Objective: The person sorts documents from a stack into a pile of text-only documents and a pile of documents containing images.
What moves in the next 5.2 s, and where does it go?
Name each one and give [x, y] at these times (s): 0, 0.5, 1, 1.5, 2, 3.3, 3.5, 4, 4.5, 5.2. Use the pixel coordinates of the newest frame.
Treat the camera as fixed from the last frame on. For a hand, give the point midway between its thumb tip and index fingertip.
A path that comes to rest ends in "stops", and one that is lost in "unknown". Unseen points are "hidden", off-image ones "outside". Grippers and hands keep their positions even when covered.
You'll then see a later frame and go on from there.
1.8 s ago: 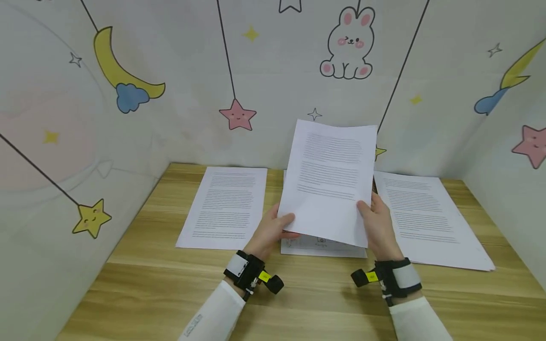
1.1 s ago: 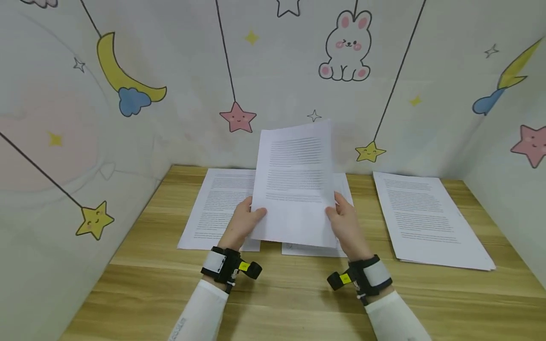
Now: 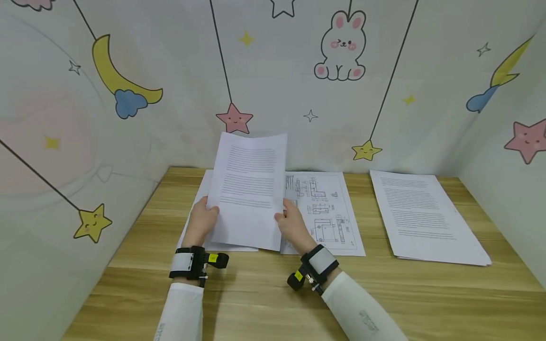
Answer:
text-only printed sheet: [249, 190] [233, 197] [227, 203] stops
left hand: [209, 200] [193, 207] [188, 210] [187, 209] [187, 210] [194, 198] [202, 194] [233, 194] [262, 198] [301, 202]
right hand: [274, 204] [263, 206] [253, 218] [247, 225] [245, 226] [274, 216] [292, 209] [342, 199] [372, 194] [413, 195]

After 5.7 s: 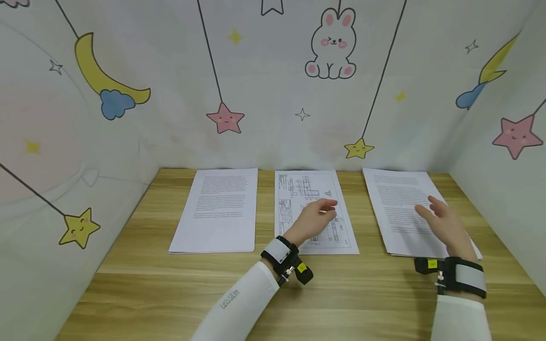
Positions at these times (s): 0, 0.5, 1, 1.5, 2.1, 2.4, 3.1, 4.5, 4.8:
text-only printed sheet: [412, 210] [412, 210] [412, 210] [410, 211] [401, 210] [399, 210] [388, 205] [313, 174] [306, 179]
left hand: [331, 206] [353, 217] [366, 224] [371, 229] [371, 225] [367, 220] [345, 219] [276, 203] [270, 202]
right hand: [417, 199] [428, 209] [431, 216] unknown

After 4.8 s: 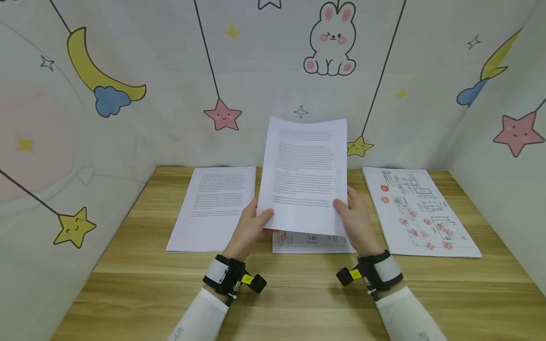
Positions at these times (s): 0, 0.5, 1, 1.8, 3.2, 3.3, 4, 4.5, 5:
text-only printed sheet: [304, 177] [287, 175] [262, 172] [228, 195] [217, 209] stops
left hand: [268, 201] [248, 194] [223, 189] [186, 206] [176, 219] [178, 219] [179, 212] [194, 203] [214, 193]
right hand: [333, 190] [315, 190] [289, 190] [255, 210] [244, 226] [244, 227] [245, 225] [257, 211] [287, 203]

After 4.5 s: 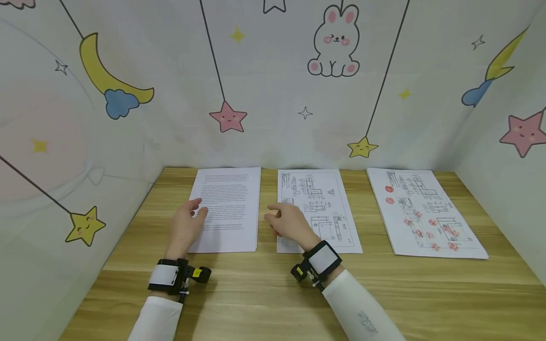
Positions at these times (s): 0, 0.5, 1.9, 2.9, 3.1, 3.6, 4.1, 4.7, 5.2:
left hand: [200, 203] [220, 193] [307, 195] [346, 213] [354, 219] [369, 231] [374, 234] [375, 236] unknown
right hand: [261, 211] [291, 203] [385, 184] [433, 209] [436, 215] [438, 220] [438, 222] [440, 221] [442, 220]

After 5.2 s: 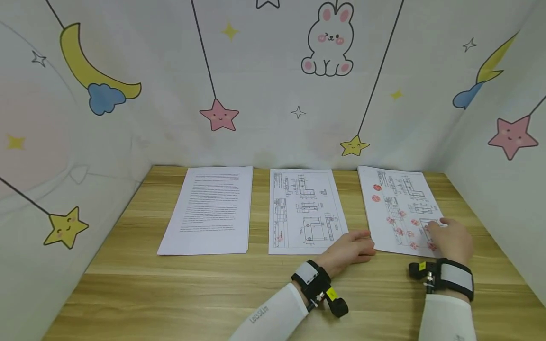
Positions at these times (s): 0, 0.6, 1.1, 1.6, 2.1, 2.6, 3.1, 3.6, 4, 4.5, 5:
technical drawing sheet with red stamps: [403, 210] [402, 211] [398, 211] [396, 210] [394, 211] [392, 203] [362, 183] [336, 176] [310, 190] [307, 204] [307, 208]
right hand: [431, 221] [430, 219] [430, 216] [423, 216] [417, 216] [422, 207] [389, 185] [358, 182] [335, 190] [327, 199] [327, 208]

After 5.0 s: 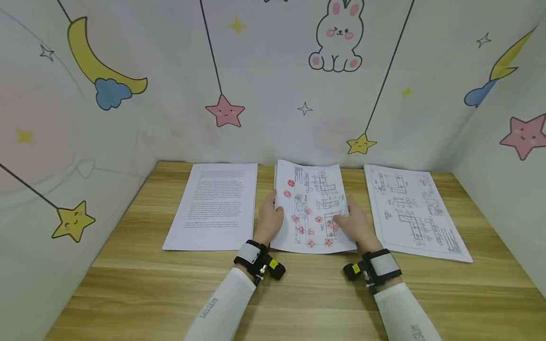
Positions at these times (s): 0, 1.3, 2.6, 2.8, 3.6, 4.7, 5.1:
left hand: [273, 197] [289, 195] [355, 221] [361, 223] [372, 230] [369, 227] [366, 224]
right hand: [332, 206] [349, 201] [425, 210] [427, 214] [432, 220] stops

